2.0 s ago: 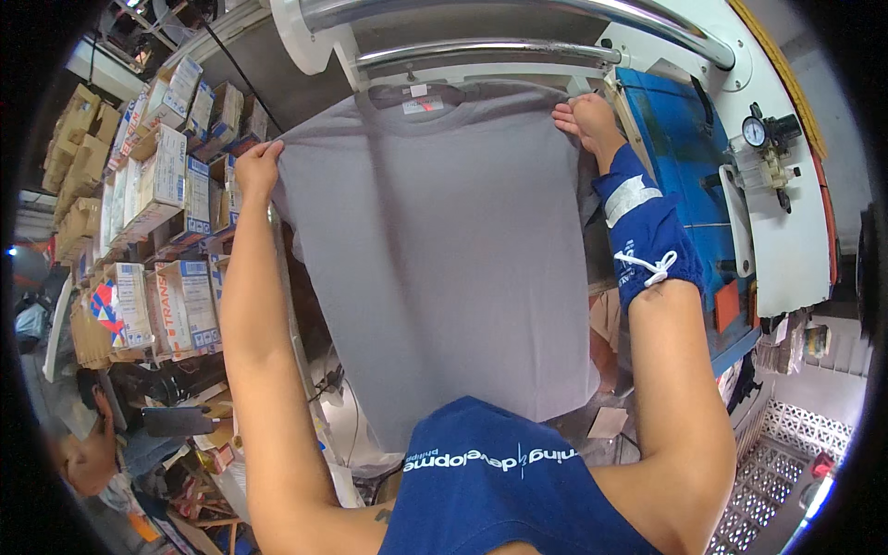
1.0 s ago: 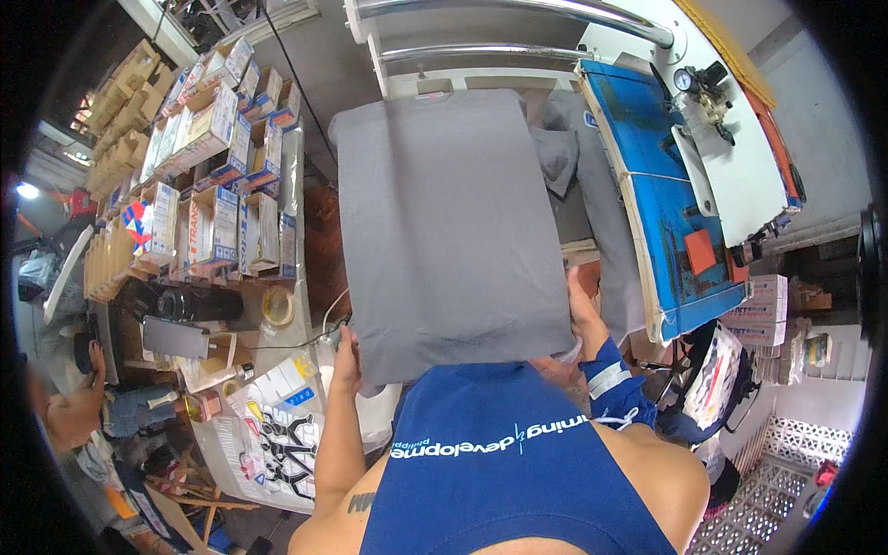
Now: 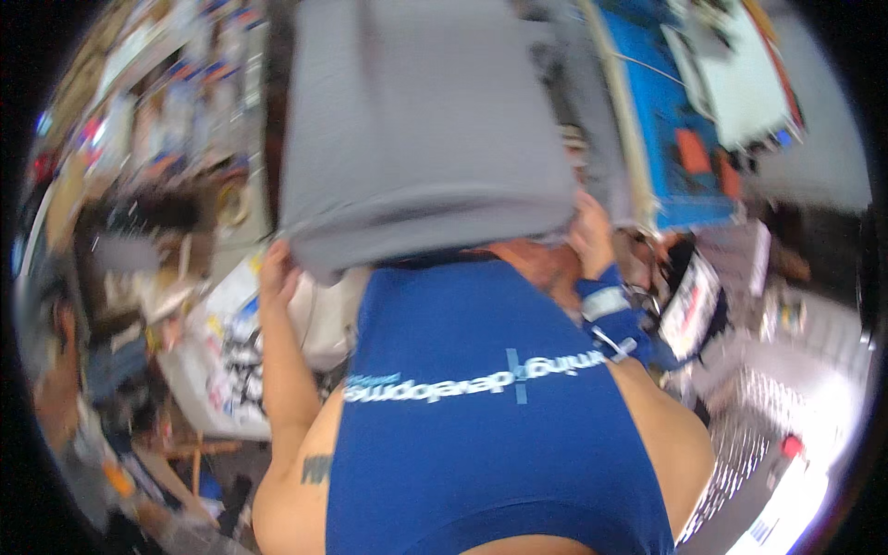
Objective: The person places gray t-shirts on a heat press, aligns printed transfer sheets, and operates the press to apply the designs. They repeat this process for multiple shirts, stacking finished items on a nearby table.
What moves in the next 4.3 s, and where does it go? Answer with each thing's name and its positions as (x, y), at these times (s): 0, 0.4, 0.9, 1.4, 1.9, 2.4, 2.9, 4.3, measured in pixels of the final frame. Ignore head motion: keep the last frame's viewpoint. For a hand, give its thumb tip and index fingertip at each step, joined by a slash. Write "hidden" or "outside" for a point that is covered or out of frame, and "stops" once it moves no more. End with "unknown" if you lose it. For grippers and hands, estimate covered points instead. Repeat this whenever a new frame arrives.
gray t-shirt: (423, 125) (424, 136) (419, 126) (403, 135) (421, 137) (422, 131) (423, 116) (416, 136)
left hand: (284, 244)/(291, 233) (277, 244)/(288, 233) (286, 139)/(325, 135) (257, 75)/(269, 81) (262, 78)/(268, 74) (318, 105)/(331, 115) (334, 204)/(340, 198) (386, 185)/(377, 158)
right hand: (577, 191)/(569, 188) (574, 192)/(563, 190) (550, 109)/(516, 116) (553, 48)/(545, 47) (561, 61)/(554, 62) (535, 76)/(529, 88) (536, 181)/(521, 187) (465, 67)/(454, 74)

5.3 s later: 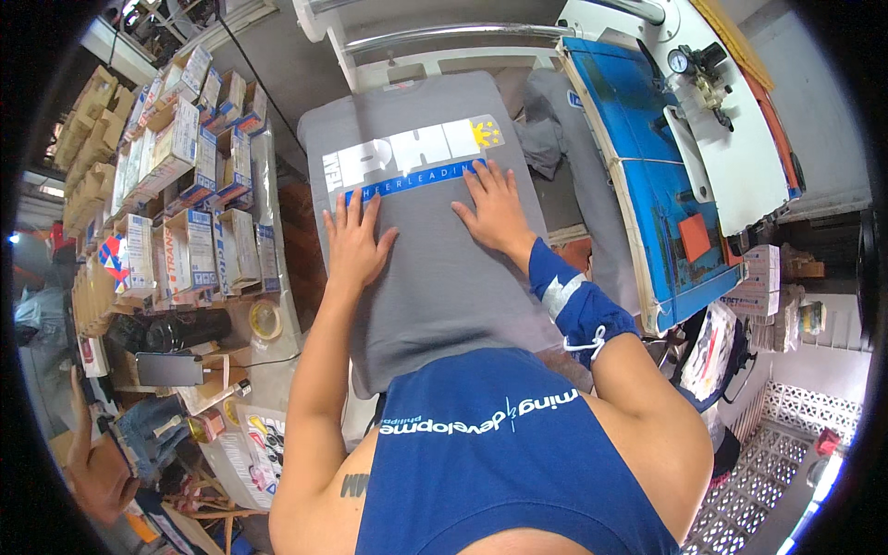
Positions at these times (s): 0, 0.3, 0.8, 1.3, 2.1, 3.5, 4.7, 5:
left hand: (391, 231)/(373, 196) (384, 222)/(355, 194) (380, 195)/(365, 173) (387, 117)/(386, 111) (295, 171)/(318, 169) (368, 225)/(348, 204) stops
right hand: (457, 206)/(469, 173) (461, 198)/(472, 169) (450, 178)/(456, 157) (408, 115)/(413, 106) (531, 115)/(511, 123) (465, 196)/(470, 170) stops

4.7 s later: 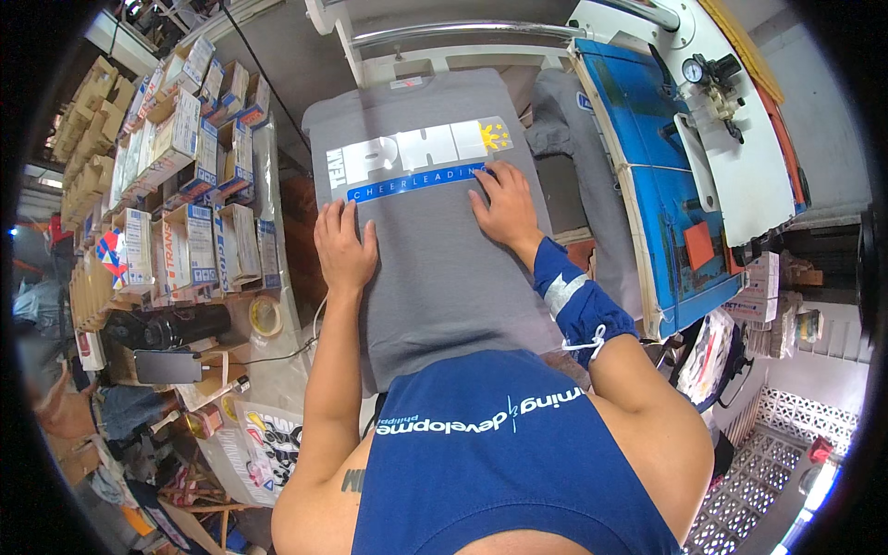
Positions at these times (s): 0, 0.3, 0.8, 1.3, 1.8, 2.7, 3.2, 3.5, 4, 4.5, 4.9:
left hand: (368, 225)/(350, 203) (367, 225)/(349, 203) (306, 197)/(312, 206) (256, 203)/(271, 187) (248, 201)/(263, 188) (285, 200)/(291, 202) (362, 219)/(349, 199) stops
right hand: (476, 195)/(481, 173) (476, 194)/(480, 173) (529, 151)/(529, 160) (583, 154)/(545, 156) (572, 138)/(563, 131) (563, 151)/(563, 151) (470, 195)/(484, 166) (470, 193)/(482, 167) (471, 193)/(482, 167) (699, 209)/(712, 201) (736, 227)/(735, 234)

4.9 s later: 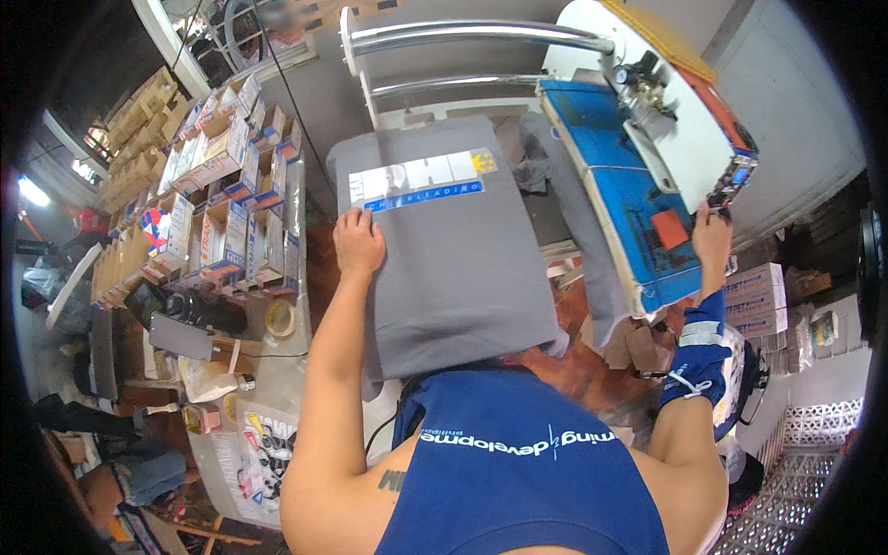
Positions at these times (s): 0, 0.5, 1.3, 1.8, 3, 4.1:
blue and white heat press head: (645, 164) (576, 165) (431, 211) (427, 202) stops
gray t-shirt with cheerleader figures print: (580, 222) (580, 222) (580, 222) (580, 222) (738, 296) (687, 538)
left hand: (376, 226)/(368, 211) (363, 208)/(352, 203) (375, 427)/(376, 425) (482, 397)/(479, 391) (663, 432)/(668, 409) (736, 461)/(731, 466)
right hand: (702, 204)/(706, 216) (622, 235)/(646, 216) (427, 274)/(472, 190) (473, 311)/(488, 259) (815, 193)/(804, 152) outside

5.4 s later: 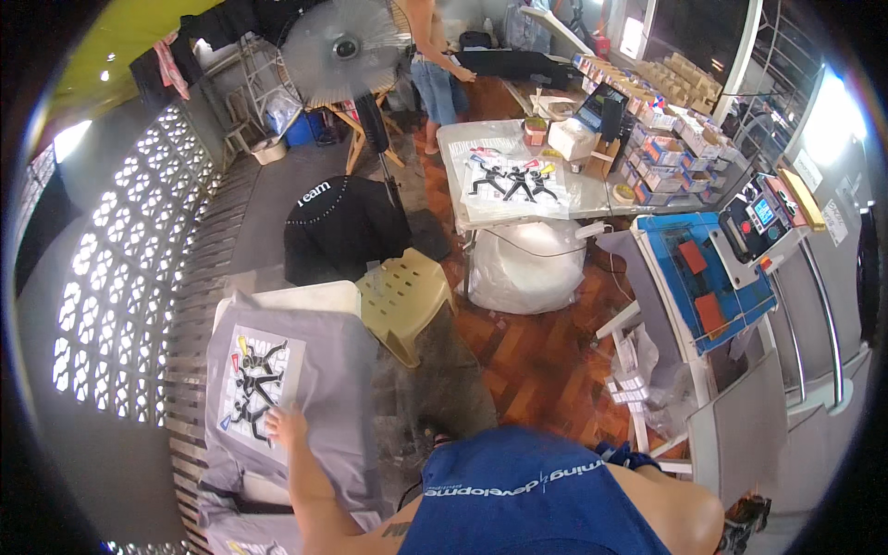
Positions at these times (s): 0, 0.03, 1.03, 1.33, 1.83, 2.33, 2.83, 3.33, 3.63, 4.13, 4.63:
blue and white heat press head: (728, 250) (728, 250) (728, 250) (728, 250) (730, 245) (732, 245) (736, 245) (738, 234) (737, 239) (740, 249) (766, 329)
left hand: (297, 405)/(274, 407) (288, 403)/(264, 407) (292, 406)/(271, 411) (261, 376)/(258, 383) (410, 276)/(413, 287) (528, 306)/(519, 313) (511, 307)/(501, 310) (547, 272)/(542, 288) (543, 271)/(532, 278) (525, 307)/(519, 305) (552, 269)/(541, 274)
right hand: (570, 432)/(574, 434) (568, 432)/(571, 434) (630, 267)/(635, 265) (721, 241)/(730, 232) (715, 225)/(725, 225) (711, 229)/(721, 228) (708, 224)/(720, 234) (719, 220)/(726, 234) (718, 226)/(724, 240) (727, 249)/(729, 262) (757, 344)/(758, 355)

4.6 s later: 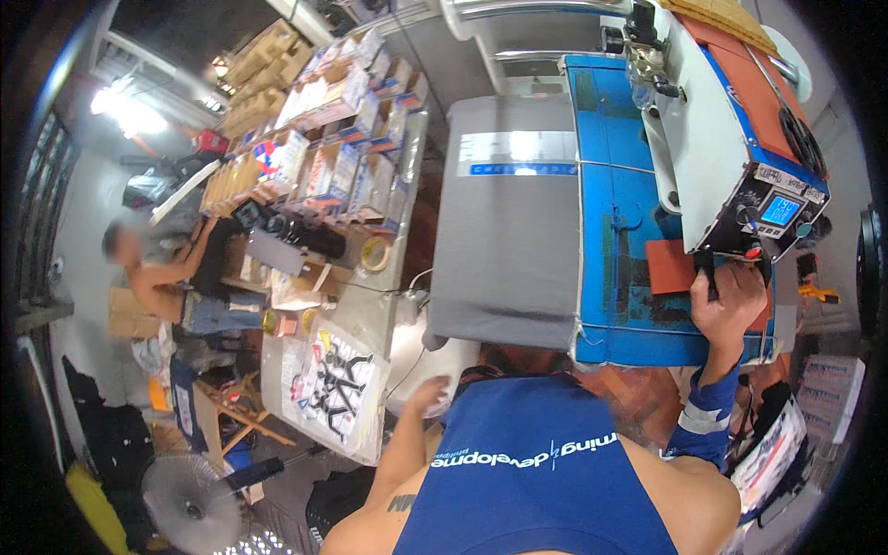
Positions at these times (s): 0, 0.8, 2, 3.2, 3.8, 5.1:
gray t-shirt: (506, 229) (568, 247) (721, 383) (548, 355) (533, 356) (558, 254)
blue and white heat press head: (680, 187) (783, 213) (769, 185) stops
left hand: (447, 378)/(447, 381) (415, 158)/(439, 155) (641, 426)/(672, 403) (379, 338)/(387, 332) (360, 301)/(361, 296) (490, 121)/(486, 118)
right hand: (702, 269)/(716, 280) (816, 291)/(824, 295) unknown

